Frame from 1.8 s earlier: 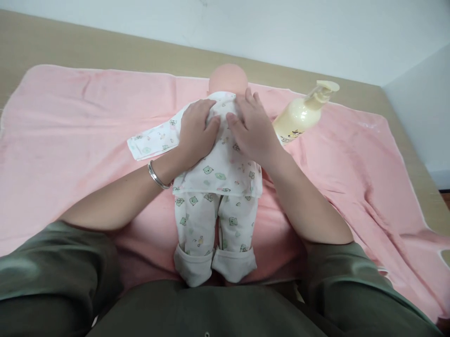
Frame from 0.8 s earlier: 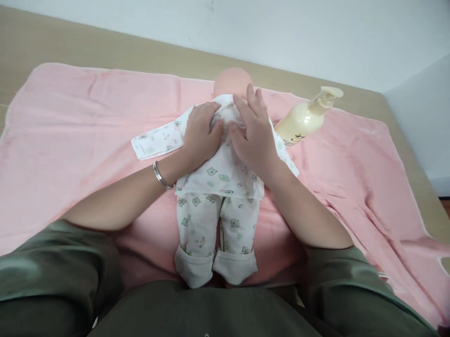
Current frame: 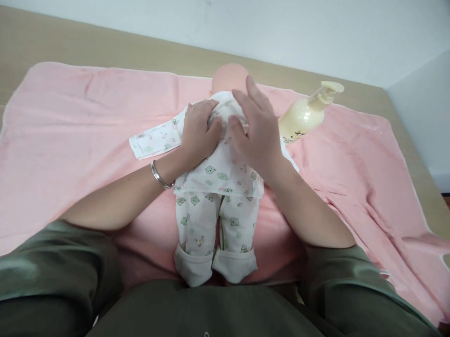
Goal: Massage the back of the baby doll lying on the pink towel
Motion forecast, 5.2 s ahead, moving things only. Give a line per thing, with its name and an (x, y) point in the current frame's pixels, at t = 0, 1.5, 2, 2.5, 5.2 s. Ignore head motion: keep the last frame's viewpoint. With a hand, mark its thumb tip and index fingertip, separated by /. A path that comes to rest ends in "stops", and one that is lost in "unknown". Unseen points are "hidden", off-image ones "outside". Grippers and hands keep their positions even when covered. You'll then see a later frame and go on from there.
left hand: (223, 111)/(224, 108) (272, 45)/(294, 67) (295, 28)/(322, 83) (230, 43)/(284, 71) (225, 98)/(239, 94)
right hand: (234, 117)/(226, 93) (346, 37)/(346, 8) (307, 52)/(290, 80) (302, 62)/(291, 89) (248, 96)/(250, 56)

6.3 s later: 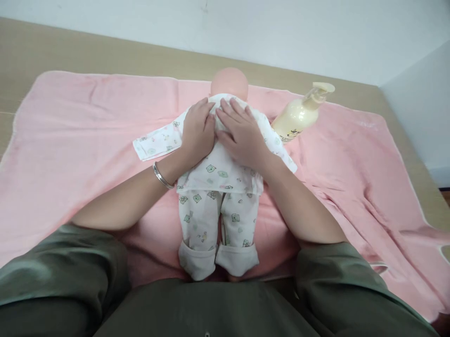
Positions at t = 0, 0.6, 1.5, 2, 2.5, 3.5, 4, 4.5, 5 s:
left hand: (214, 111)/(217, 106) (216, 110)/(216, 106) (214, 110)/(219, 105) (219, 115)/(221, 106) (230, 129)/(229, 110) (222, 115)/(221, 105) (226, 125)/(225, 107) unknown
right hand: (220, 131)/(215, 109) (220, 131)/(214, 111) (227, 134)/(229, 113) (229, 127)/(235, 110) (237, 114)/(236, 107) (232, 122)/(234, 102) (234, 124)/(234, 103) (233, 124)/(226, 114) (231, 125)/(230, 116)

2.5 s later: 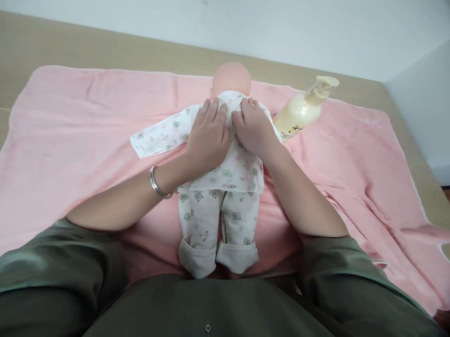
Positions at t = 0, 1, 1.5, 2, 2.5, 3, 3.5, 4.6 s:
left hand: (231, 126)/(229, 106) (223, 111)/(222, 101) (226, 122)/(225, 103) unknown
right hand: (238, 110)/(236, 103) (232, 119)/(234, 98) (234, 120)/(234, 99) (234, 121)/(227, 110) (232, 121)/(230, 112) (235, 114)/(229, 110) (232, 119)/(229, 125) (239, 109)/(235, 83)

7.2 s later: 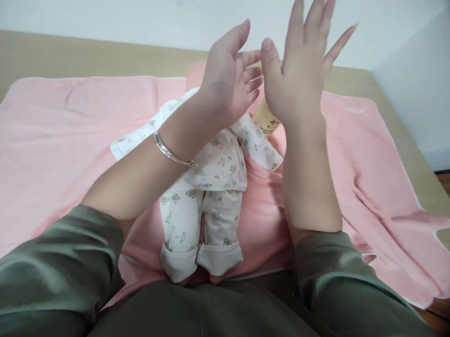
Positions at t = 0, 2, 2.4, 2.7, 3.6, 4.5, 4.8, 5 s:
right hand: (263, 42)/outside (85, 104)/(80, 18) (159, 95)/(165, 25) unknown

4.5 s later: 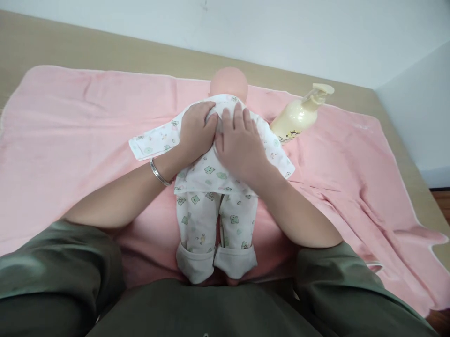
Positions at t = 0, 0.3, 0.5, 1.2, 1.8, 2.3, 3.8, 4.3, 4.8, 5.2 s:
left hand: (215, 113)/(220, 106) (215, 112)/(222, 109) (217, 112)/(221, 107) (222, 123)/(225, 105) (223, 123)/(224, 106) (219, 119)/(219, 104) (233, 124)/(224, 105) (224, 114)/(217, 102) (220, 118)/(225, 102) (230, 131)/(228, 110)
right hand: (219, 133)/(224, 109) (223, 126)/(221, 104) (220, 131)/(225, 108) (229, 123)/(234, 99) (232, 119)/(240, 100) (230, 121)/(228, 122) (228, 118)/(234, 101) (227, 125)/(230, 110) (221, 134)/(229, 112) (231, 117)/(234, 100)

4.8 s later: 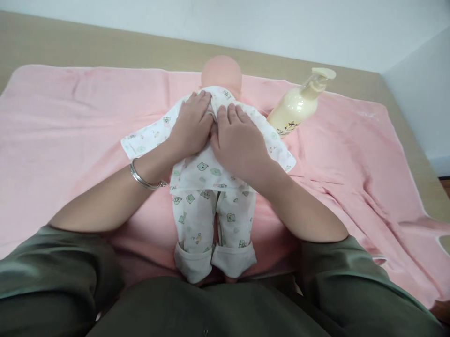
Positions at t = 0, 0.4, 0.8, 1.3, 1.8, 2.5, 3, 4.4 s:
left hand: (214, 111)/(219, 95) (224, 125)/(222, 103) (212, 116)/(213, 95) (209, 114)/(214, 97) (214, 126)/(215, 99) (215, 125)/(215, 100) (220, 126)/(217, 102) unknown
right hand: (215, 129)/(223, 104) (225, 110)/(228, 92) (220, 125)/(228, 102) (226, 115)/(229, 94) (233, 108)/(222, 96) (234, 110)/(228, 93) (230, 109)/(232, 90) (221, 111)/(211, 74)

